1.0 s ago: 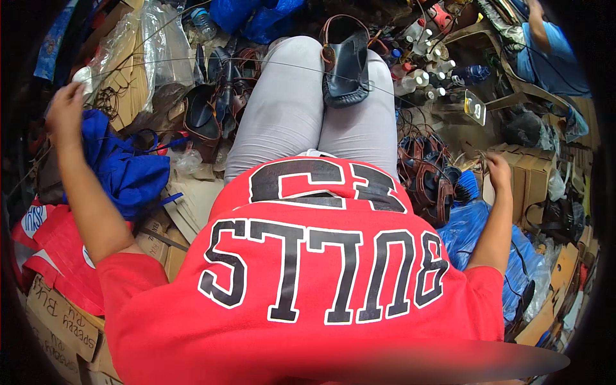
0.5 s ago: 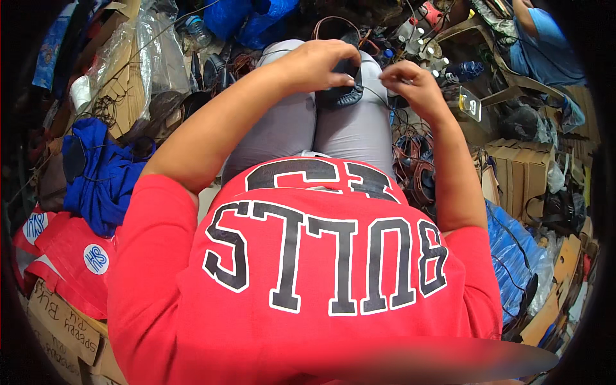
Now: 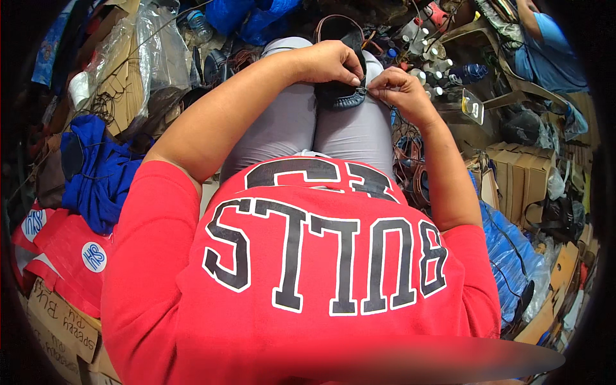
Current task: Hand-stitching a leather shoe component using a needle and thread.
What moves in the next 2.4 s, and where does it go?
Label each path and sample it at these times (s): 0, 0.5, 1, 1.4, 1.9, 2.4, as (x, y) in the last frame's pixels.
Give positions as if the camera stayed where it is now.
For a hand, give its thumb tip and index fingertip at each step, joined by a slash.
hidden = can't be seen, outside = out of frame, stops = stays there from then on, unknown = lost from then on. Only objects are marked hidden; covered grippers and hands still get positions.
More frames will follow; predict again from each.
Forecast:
dark stitching thread with needle: (366, 88) (361, 88) (353, 86) (352, 84) (353, 68) (331, 72)
left hand: (355, 86)/(356, 80) (346, 87)/(361, 85) (343, 84)/(353, 77) (331, 84)/(338, 65) (277, 0)/(288, 21) (233, 20)/(244, 25)
right hand: (373, 95)/(370, 88) (377, 99)/(367, 91) (369, 94)/(359, 87) (379, 91)/(375, 92) (426, 118)/(423, 115) (459, 116)/(456, 112)

